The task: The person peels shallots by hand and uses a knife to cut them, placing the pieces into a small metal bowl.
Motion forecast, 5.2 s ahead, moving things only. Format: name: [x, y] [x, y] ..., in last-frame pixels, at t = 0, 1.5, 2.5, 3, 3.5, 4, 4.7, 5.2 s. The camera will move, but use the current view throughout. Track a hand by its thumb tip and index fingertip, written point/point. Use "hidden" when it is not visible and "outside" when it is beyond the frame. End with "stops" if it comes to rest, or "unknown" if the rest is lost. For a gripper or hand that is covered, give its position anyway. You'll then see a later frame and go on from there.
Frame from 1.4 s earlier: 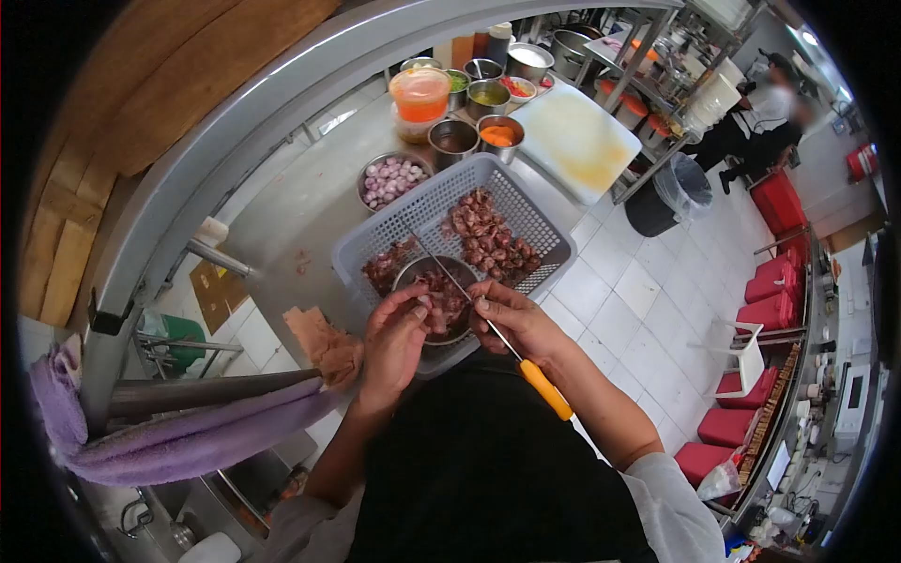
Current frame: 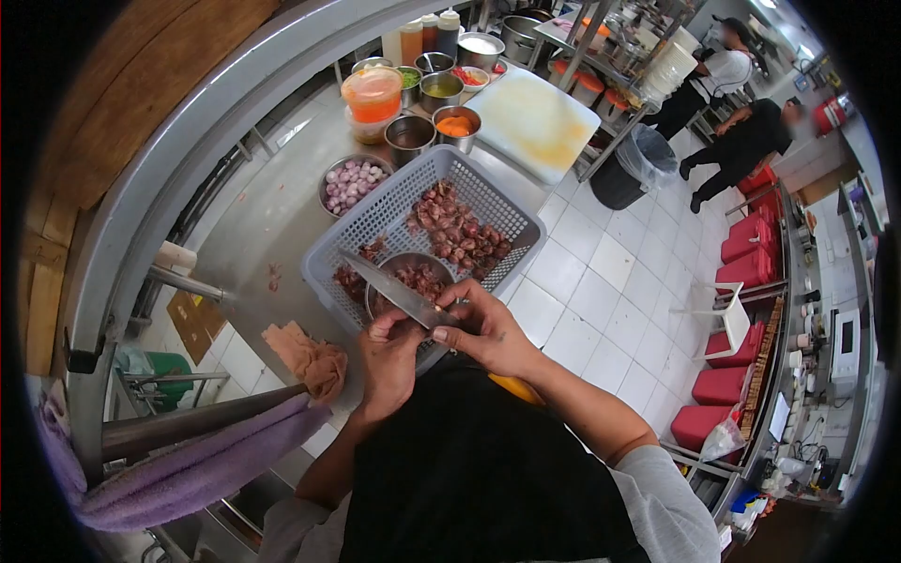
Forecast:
yellow-handled knife: [439, 322] [433, 332] [439, 334] [460, 339] [470, 339] [471, 322] [467, 328] [457, 345]
small shallot: [417, 324] [400, 329] [416, 312] [420, 319] [420, 309] [426, 300] [409, 308] [420, 312]
left hand: [420, 318]/[419, 305] [398, 318]/[401, 299] [404, 320]/[404, 299] [410, 323]/[410, 303] [412, 314]/[410, 296] stops
right hand: [437, 336]/[439, 303] [438, 353]/[425, 306] [444, 351]/[428, 304] [457, 335]/[431, 308] [468, 327]/[438, 303] [472, 309]/[443, 290] [458, 320]/[443, 287] [450, 340]/[426, 306]

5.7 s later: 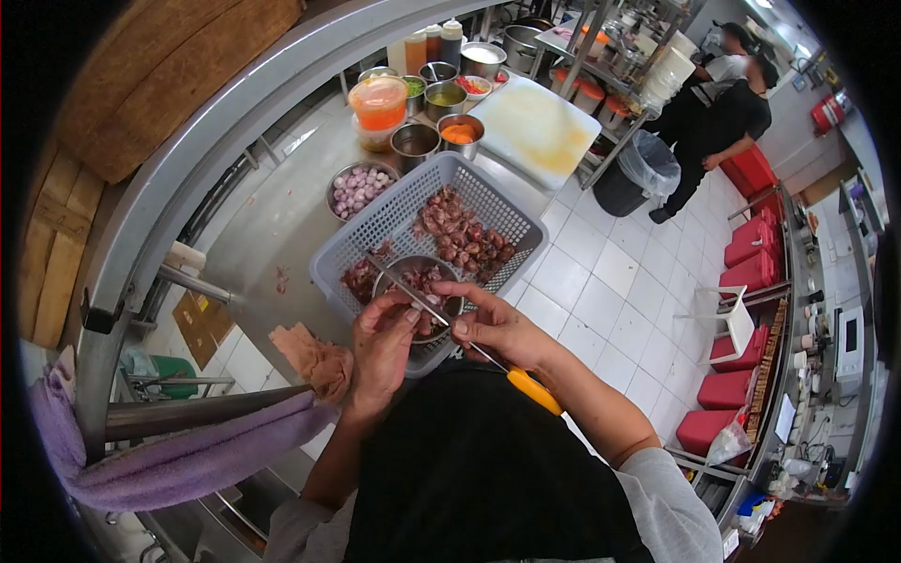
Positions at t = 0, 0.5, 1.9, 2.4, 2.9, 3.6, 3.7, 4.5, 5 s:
yellow-handled knife: [459, 332] [449, 334] [468, 329] [521, 335] [558, 352] [559, 359] [560, 355] [564, 317] [528, 315]
small shallot: [417, 305] [414, 314] [369, 290] [340, 200] hidden hidden hidden hidden hidden
small shallot: hidden hidden hidden hidden hidden hidden hidden [486, 254] [476, 272]
left hand: [412, 313]/[412, 296] [411, 316]/[406, 295] [368, 295]/[365, 285] [341, 199]/[335, 195] [451, 222]/[454, 214] [465, 256]/[467, 245] [464, 255]/[467, 246] [481, 269]/[488, 252] [466, 270]/[473, 259]
right hand: [456, 328]/[436, 290] [450, 337]/[428, 300] [453, 311]/[439, 283] [515, 320]/[500, 304] [560, 338]/[546, 323] [562, 346]/[549, 331] [562, 344]/[548, 328] [564, 297]/[552, 288] [523, 293]/[516, 276]

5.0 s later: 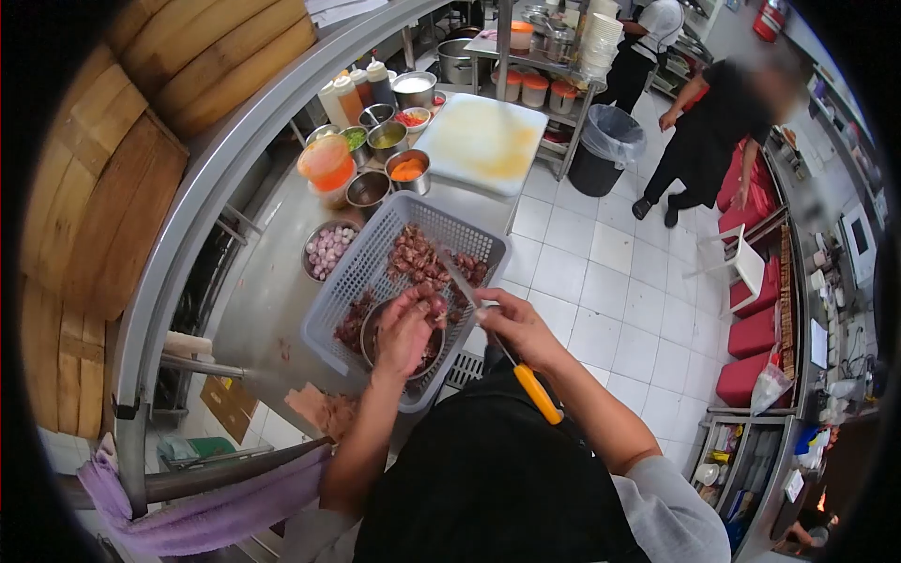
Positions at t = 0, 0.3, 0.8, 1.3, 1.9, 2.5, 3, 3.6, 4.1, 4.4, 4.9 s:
yellow-handled knife: [493, 331] [450, 333] [458, 337] [457, 357] [415, 356] [438, 355] [438, 349] [444, 342] [426, 362] [423, 362] [418, 362]
small shallot: [435, 304] [430, 336] [427, 337] [391, 335] [402, 333] [409, 343] [407, 343] [406, 340] [402, 353] [403, 356] [404, 361]
left hand: [424, 304]/[429, 292] [417, 337]/[417, 325] [415, 343]/[419, 331] [386, 336]/[391, 328] [392, 342]/[394, 332] [400, 352]/[401, 338] [403, 351]/[396, 334] [396, 348]/[398, 336] [391, 352]/[394, 342] stops
right hand: [480, 312]/[473, 297] [434, 348]/[431, 326] [432, 334]/[445, 340] [435, 349]/[429, 339] [418, 375]/[408, 331] [423, 350]/[415, 336] [424, 333]/[420, 331] [430, 327]/[425, 324] [417, 368]/[407, 336] [418, 373]/[407, 340] [416, 373]/[411, 345]

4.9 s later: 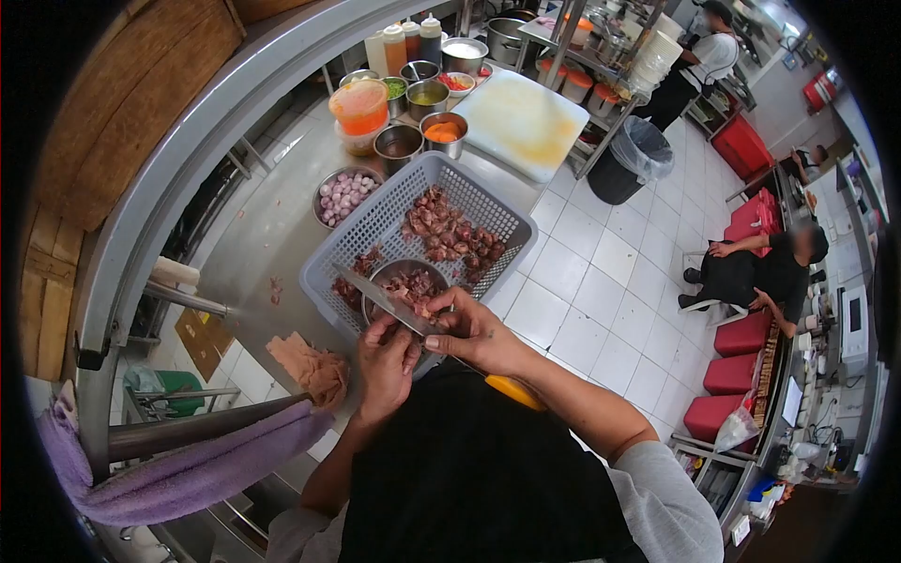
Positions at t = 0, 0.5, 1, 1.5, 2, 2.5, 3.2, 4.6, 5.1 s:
yellow-handled knife: [434, 334] [430, 332] [450, 332] [460, 324] [447, 334] [421, 341] [445, 343] [437, 336] [431, 341]
small shallot: [414, 329] [415, 321] [414, 317] [405, 315] [396, 310] [402, 324] [410, 328] [408, 326] [404, 317]
left hand: [406, 324]/[405, 308] [408, 320]/[408, 305] [411, 319]/[412, 305] [395, 317]/[402, 305] [385, 317]/[391, 302] [387, 325]/[399, 309] [404, 328]/[405, 308] stops
right hand: [430, 345]/[429, 315] [427, 334]/[427, 310] [443, 320]/[431, 313] [451, 307]/[440, 299] [434, 331]/[426, 303] [424, 362]/[412, 317] [442, 337]/[425, 316] [434, 344]/[415, 307] [432, 352]/[420, 307]

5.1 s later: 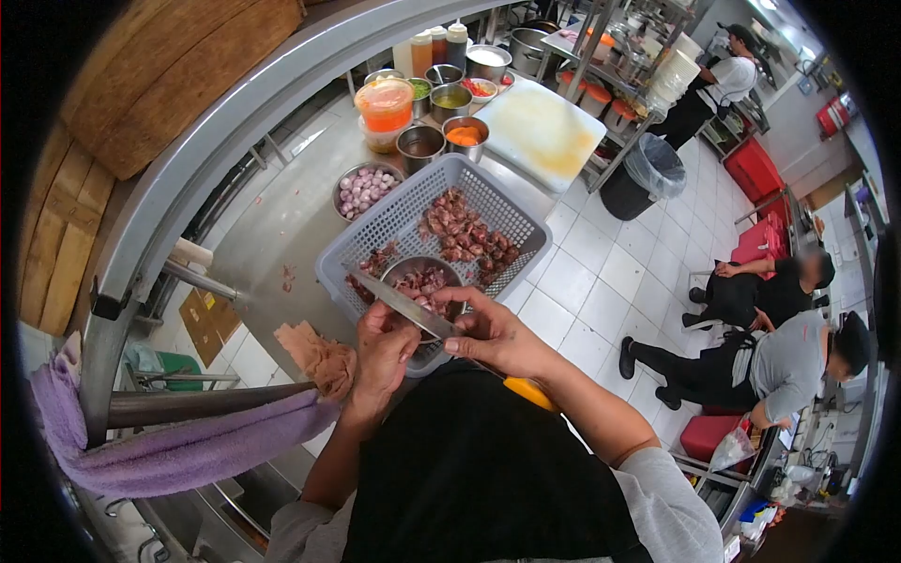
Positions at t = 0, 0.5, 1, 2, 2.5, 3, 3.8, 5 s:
yellow-handled knife: [448, 334] [451, 331] [461, 334] [446, 332] [455, 334] [482, 340] [489, 337] [518, 341]
small shallot: [421, 310] [419, 323] [424, 312] [408, 315] [415, 317] [372, 268] [346, 172] hidden
left hand: [417, 318]/[412, 293] [418, 323]/[415, 295] [415, 312]/[418, 296] [407, 308]/[407, 293] [413, 312]/[412, 296] [366, 270]/[371, 262] [347, 163]/[344, 177] [445, 312]/[448, 300]
right hand: [448, 344]/[438, 300] [450, 342]/[435, 305] [456, 329]/[435, 305] [444, 341]/[429, 302] [450, 334]/[431, 302] [461, 314]/[451, 293] [473, 313]/[460, 305] [503, 308]/[488, 296]

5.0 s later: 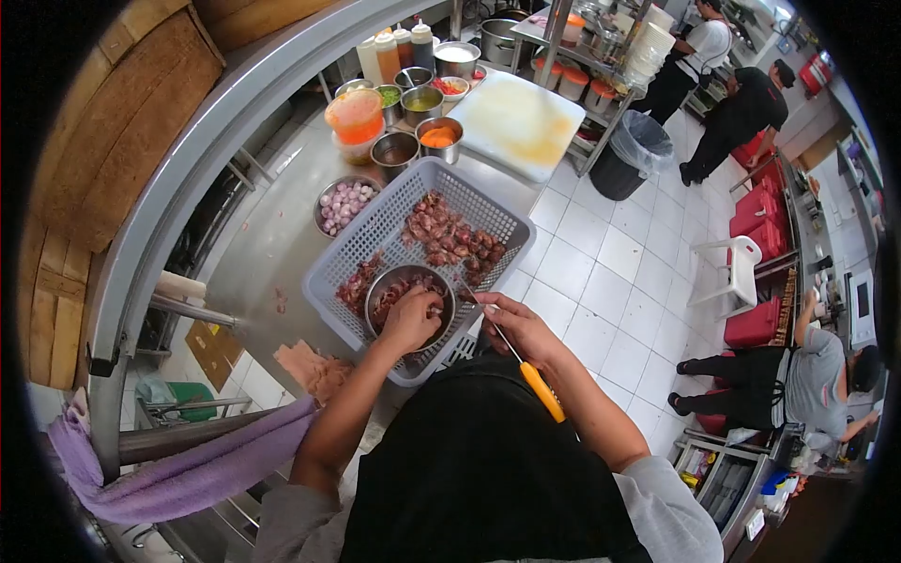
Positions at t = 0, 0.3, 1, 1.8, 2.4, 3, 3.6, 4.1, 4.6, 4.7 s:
yellow-handled knife: [507, 342] [502, 342] [501, 341] [458, 323] [429, 329] [449, 335] [455, 333] [426, 338] [429, 339] [449, 338]
small shallot: hidden hidden [363, 246] [389, 275] [407, 321] [419, 316] [404, 307] [409, 324] [418, 340] [427, 326]
left hand: [435, 319]/[436, 307] [428, 308]/[427, 300] [371, 241]/[365, 238] [389, 284]/[386, 266] [407, 320]/[404, 298] [410, 320]/[411, 299] [397, 319]/[399, 299] [405, 326]/[402, 307] [409, 337]/[404, 316] [413, 332]/[412, 311]
right hand: [487, 311]/[473, 300] [483, 310]/[468, 299] [483, 309]/[471, 300] [454, 324]/[446, 288] [433, 350]/[428, 306] [442, 323]/[434, 311] [447, 330]/[438, 303] [432, 359]/[427, 308] [438, 355]/[435, 320] [449, 335]/[441, 316]

